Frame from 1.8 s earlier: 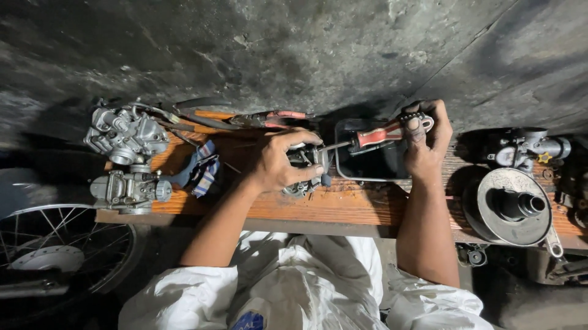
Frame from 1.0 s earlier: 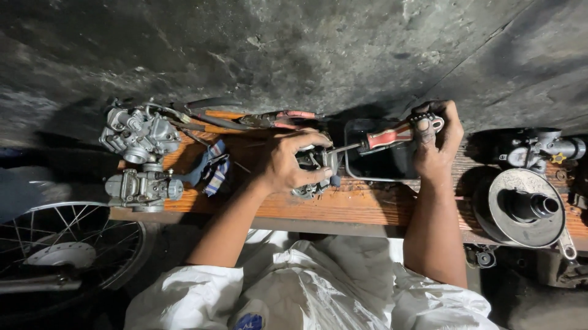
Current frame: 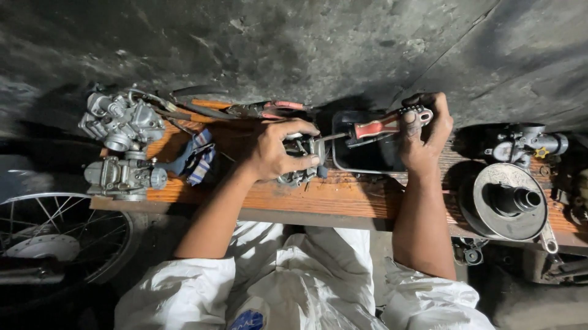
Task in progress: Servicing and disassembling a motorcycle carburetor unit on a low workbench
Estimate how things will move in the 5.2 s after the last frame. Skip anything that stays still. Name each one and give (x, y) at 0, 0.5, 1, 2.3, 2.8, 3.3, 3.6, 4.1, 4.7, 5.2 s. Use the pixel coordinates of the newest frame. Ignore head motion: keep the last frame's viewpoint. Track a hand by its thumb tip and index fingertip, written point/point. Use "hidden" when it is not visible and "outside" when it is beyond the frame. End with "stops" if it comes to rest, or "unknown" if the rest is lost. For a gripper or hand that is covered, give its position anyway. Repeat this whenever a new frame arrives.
right hand: (408, 115)/(408, 102) (403, 111)/(409, 101) (399, 111)/(407, 90) (414, 118)/(419, 88) (410, 120)/(422, 89) (404, 123)/(424, 90) (417, 117)/(427, 89) (413, 119)/(418, 93) (416, 115)/(426, 91) (428, 120)/(418, 91)

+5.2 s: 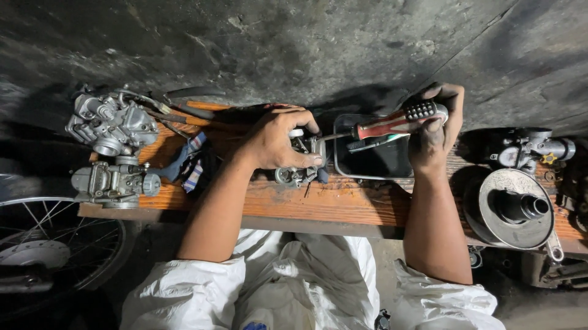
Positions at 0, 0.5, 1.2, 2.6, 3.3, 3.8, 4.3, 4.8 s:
right hand: (437, 124)/(424, 93) (423, 128)/(427, 97) (418, 124)/(429, 93) (407, 136)/(432, 88) (420, 123)/(420, 94) (412, 125)/(426, 88) stops

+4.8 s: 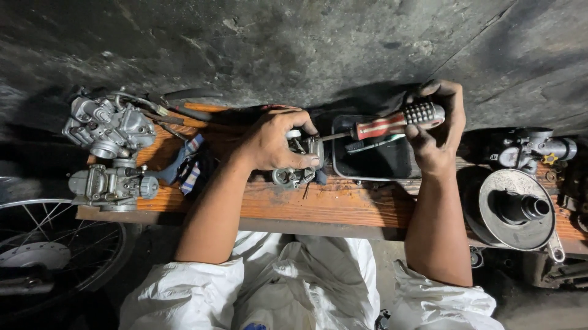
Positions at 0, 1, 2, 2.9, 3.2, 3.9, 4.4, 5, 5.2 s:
right hand: (409, 127)/(429, 91) (418, 122)/(419, 93) (418, 121)/(420, 90) (403, 140)/(429, 96) (423, 120)/(422, 93) (415, 126)/(425, 100) (422, 120)/(419, 98) (421, 113)/(421, 99) (414, 131)/(423, 98)

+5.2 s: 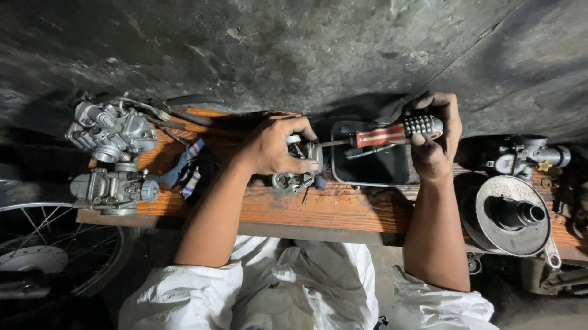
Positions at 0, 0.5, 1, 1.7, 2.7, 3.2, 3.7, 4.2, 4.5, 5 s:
right hand: (412, 137)/(420, 105) (413, 134)/(423, 101) (410, 121)/(418, 104) (408, 133)/(418, 104) (408, 132)/(423, 103) (417, 125)/(420, 97) (409, 138)/(426, 102) (408, 135)/(429, 101) (411, 135)/(420, 102) (405, 144)/(427, 110)

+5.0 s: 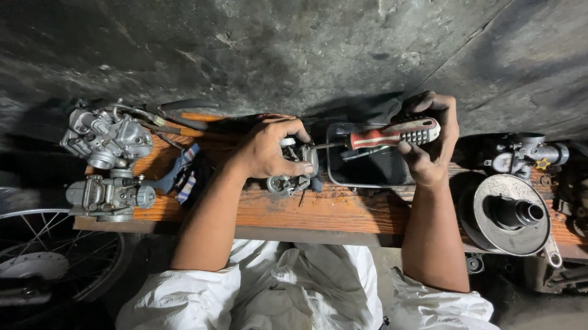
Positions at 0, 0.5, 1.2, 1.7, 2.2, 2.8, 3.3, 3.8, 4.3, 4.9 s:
right hand: (400, 144)/(422, 109) (407, 138)/(416, 106) (406, 133)/(410, 105) (405, 133)/(410, 107) (405, 130)/(409, 108) (406, 130)/(409, 108) (406, 131)/(411, 110) (417, 126)/(407, 106) (418, 126)/(414, 101) (417, 126)/(413, 102)

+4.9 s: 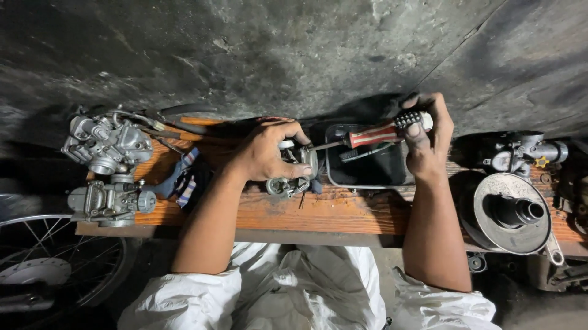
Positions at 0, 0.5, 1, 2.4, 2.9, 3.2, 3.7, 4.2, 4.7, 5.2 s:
right hand: (412, 128)/(408, 105) (406, 131)/(410, 102) (405, 133)/(413, 100) (400, 136)/(416, 103) (400, 133)/(409, 105) (409, 125)/(406, 104) (408, 135)/(410, 102) (411, 143)/(417, 101) (397, 145)/(413, 105) (400, 148)/(411, 109)

